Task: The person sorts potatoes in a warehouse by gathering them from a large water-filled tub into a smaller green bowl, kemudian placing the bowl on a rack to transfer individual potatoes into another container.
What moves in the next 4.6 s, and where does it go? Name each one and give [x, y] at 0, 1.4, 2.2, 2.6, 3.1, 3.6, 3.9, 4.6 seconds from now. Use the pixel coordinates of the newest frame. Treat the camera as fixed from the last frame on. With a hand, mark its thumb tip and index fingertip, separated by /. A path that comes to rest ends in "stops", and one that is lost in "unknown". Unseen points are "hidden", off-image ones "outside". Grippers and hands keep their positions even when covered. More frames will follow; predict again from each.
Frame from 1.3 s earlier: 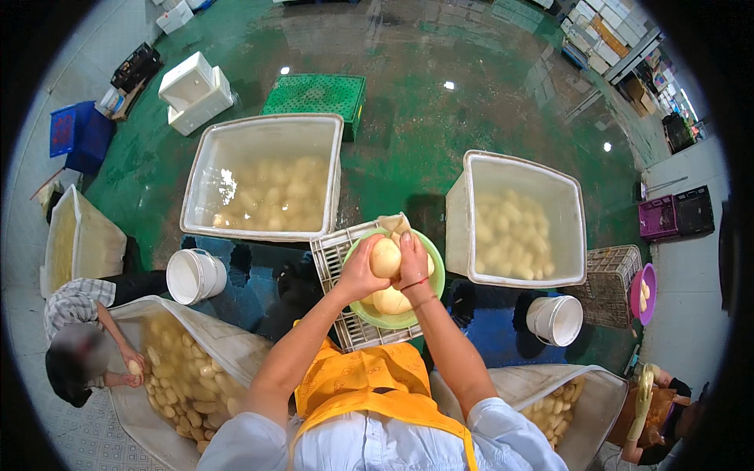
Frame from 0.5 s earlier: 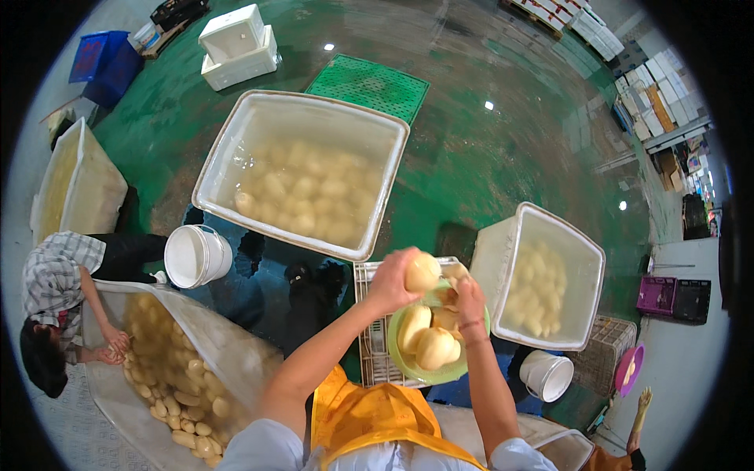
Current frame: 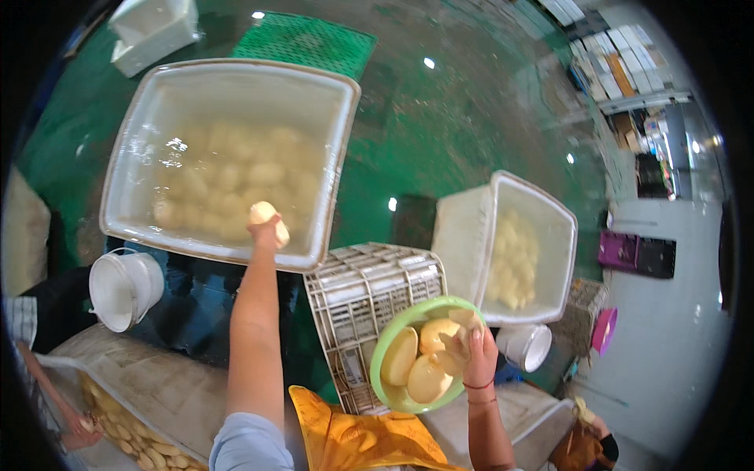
beige wiping cloth: [459, 341] [470, 377] [489, 366] [507, 377] [503, 388] [491, 370] [497, 381] [522, 382]
peeled potato: [267, 223] [334, 305] hidden hidden hidden hidden hidden hidden
plump peeled potato: [429, 378] [442, 368] [461, 399] [471, 403] [470, 408] [482, 410] [480, 403] [497, 385]
large peeled potato: [441, 337] [456, 326] stops
oblong peeled potato: [401, 356] [408, 379] stops
left hand: [279, 214]/[258, 219] [461, 401]/[453, 366] [485, 429]/[482, 378] [493, 440]/[489, 389] [488, 442]/[498, 400] [483, 439]/[517, 417] [502, 431]/[490, 389] [508, 438]/[489, 381]
right hand: [477, 330]/[466, 322] [485, 381]/[469, 362] [496, 368]/[480, 364] [524, 364]/[510, 364] [513, 393]/[494, 384] [506, 355]/[490, 356] [522, 359]/[509, 358] [539, 377]/[525, 366]

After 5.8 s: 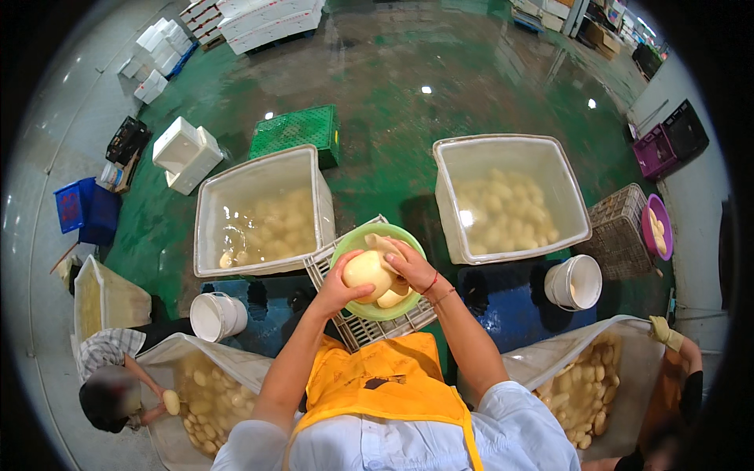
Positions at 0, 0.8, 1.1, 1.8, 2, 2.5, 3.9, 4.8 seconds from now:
beige wiping cloth: [386, 250] [395, 262] [399, 256] [393, 252] [392, 242] [396, 249] [361, 243] [410, 248]
plump peeled potato: [369, 276] [369, 265] [373, 264] [371, 257] [367, 255] [371, 257] [321, 240] [265, 220]
oblong peeled potato: [365, 297] [365, 297] [365, 297] [365, 297] [365, 297] [365, 297] [367, 287] [382, 293]
left hand: [374, 289]/[363, 254] [372, 276]/[375, 247] [372, 274]/[381, 246] [367, 264]/[379, 236] [365, 261]/[374, 234] [370, 267]/[380, 237] [336, 257]/[338, 229] [304, 239]/[304, 237]
right hand: [387, 255]/[379, 240] [392, 268]/[377, 254] [396, 269]/[383, 253] [384, 258]/[376, 238] [391, 243]/[378, 232] [388, 252]/[383, 233] [363, 243]/[354, 228] [422, 233]/[407, 229]

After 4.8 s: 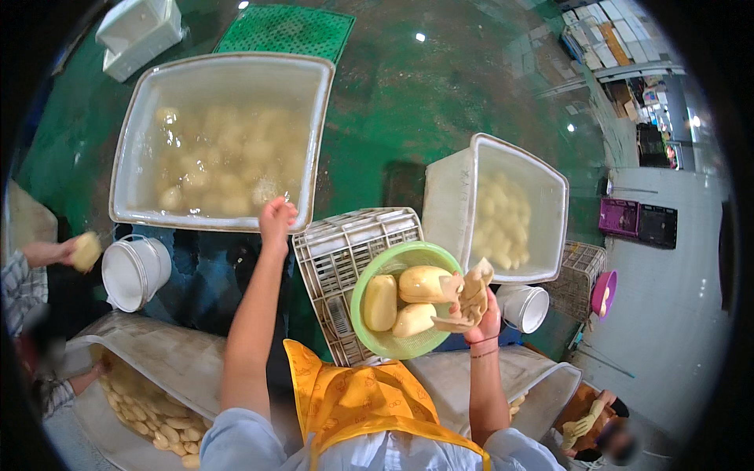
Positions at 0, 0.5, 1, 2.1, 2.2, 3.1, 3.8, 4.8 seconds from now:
beige wiping cloth: [468, 297] [480, 313] [451, 306] [493, 300] [499, 313] [502, 356] [501, 328] [495, 321]
large peeled potato: [425, 284] [423, 271] [425, 282] [452, 340] [451, 341] [446, 352] [457, 354] [461, 338]
left hand: [287, 205]/[285, 199] [421, 293]/[434, 256] [449, 313]/[435, 269] [482, 387]/[461, 328] [479, 391]/[462, 328] [466, 409]/[468, 346] [464, 404]/[477, 356] [459, 373]/[491, 365]
right hand: [489, 286]/[470, 271] [508, 310]/[494, 294] [468, 298]/[451, 284] [508, 294]/[493, 283] [517, 300]/[504, 293] [516, 361]/[494, 335] [515, 320]/[498, 315] [510, 306]/[490, 301]

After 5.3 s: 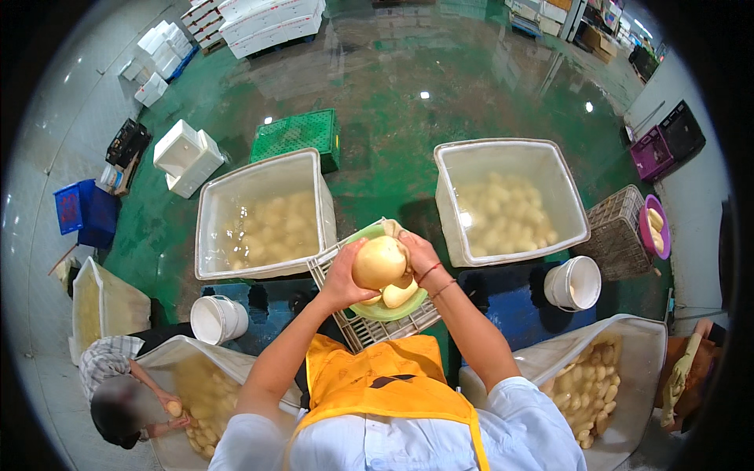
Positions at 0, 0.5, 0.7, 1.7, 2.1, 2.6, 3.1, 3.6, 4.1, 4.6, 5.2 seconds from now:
green plastic bowl: [382, 273] [382, 273] [382, 273] [382, 273] [382, 273] [382, 273] [382, 273] [384, 274] [391, 278] [403, 275] [394, 278]
beige wiping cloth: [396, 238] [384, 245] [381, 249] [380, 262] [368, 254] [362, 234] [391, 257] [388, 267] [397, 261] stops
large peeled potato: [379, 263] [373, 259] [370, 260] [365, 266] [345, 252] [311, 220] [275, 224] [255, 224] [255, 224] [260, 225] [243, 207]
left hand: [378, 291]/[368, 241] [325, 255]/[379, 251] [332, 253]/[382, 264] [327, 255]/[378, 263] [324, 257]/[367, 262] [309, 244]/[348, 245] [290, 228]/[299, 238] [302, 245]/[301, 245] [295, 253]/[287, 246] [294, 253]/[289, 248] [285, 236]/[290, 234]
right hand: [402, 233]/[390, 235] [389, 236]/[366, 224] [383, 240]/[361, 228] [380, 249]/[364, 242] [361, 231]/[351, 238] [368, 225]/[360, 227] [396, 244]/[396, 248] [395, 251]/[392, 253] [403, 246]/[403, 248] [417, 248]/[420, 253] [404, 251]/[406, 253]

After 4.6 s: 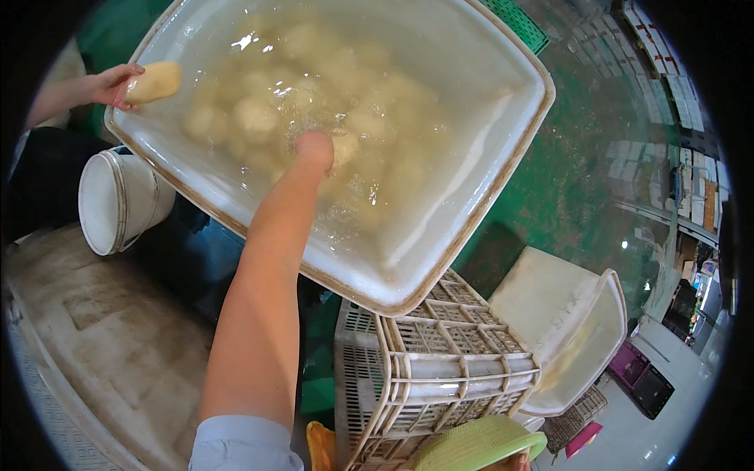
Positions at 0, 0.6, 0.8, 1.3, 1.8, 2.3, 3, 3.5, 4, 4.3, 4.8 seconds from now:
green plastic bowl: [477, 447] [470, 458] [472, 465] stops
beige wiping cloth: [495, 461] [492, 457] outside [545, 447] outside outside outside outside outside outside [524, 468]
large peeled potato: [336, 150] [477, 265] hidden hidden hidden hidden hidden hidden outside outside outside
oblong peeled potato: [443, 461] [443, 463] outside outside hidden hidden outside stops
left hand: [325, 171]/[322, 150] [357, 182]/[361, 163] [390, 239]/[415, 208] outside/[525, 455] outside outside outside outside outside/[497, 466] outside/[507, 467] outside/[506, 463]
right hand: [523, 459]/[516, 448] [515, 460]/[509, 446] outside/[512, 453] [550, 451]/[549, 433] outside outside outside outside outside outside [539, 459]/[530, 460]

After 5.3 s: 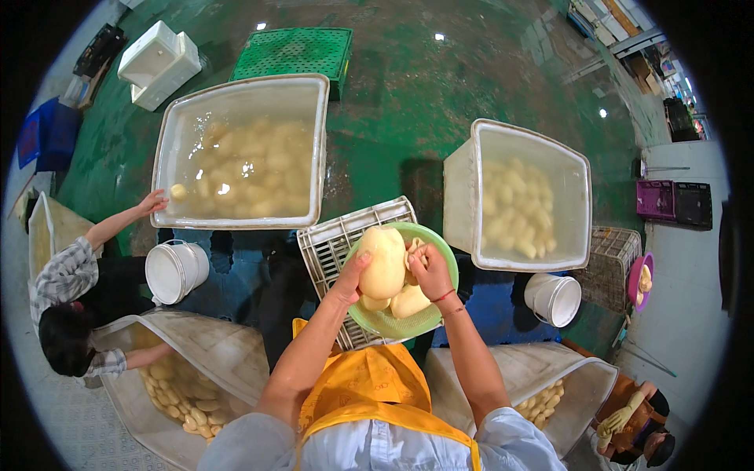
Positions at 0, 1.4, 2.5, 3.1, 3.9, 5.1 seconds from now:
beige wiping cloth: [416, 254] [422, 281] [425, 269] [440, 283] [441, 276] [438, 293]
large peeled potato: [382, 261] [301, 183] [301, 183] [301, 183] [301, 183] hidden
oblong peeled potato: [375, 301] [374, 281] [420, 321] [430, 311] [446, 316] [438, 308]
left hand: [369, 254]/[383, 245] [383, 287]/[354, 269] [421, 312]/[414, 277] [408, 309]/[419, 277] [421, 308]/[428, 283] [409, 314]/[413, 269]
right hand: [410, 257]/[415, 259] [438, 279]/[443, 259] [426, 271]/[415, 264] [451, 268]/[429, 266] [449, 259]/[431, 257] [458, 270]/[429, 268]

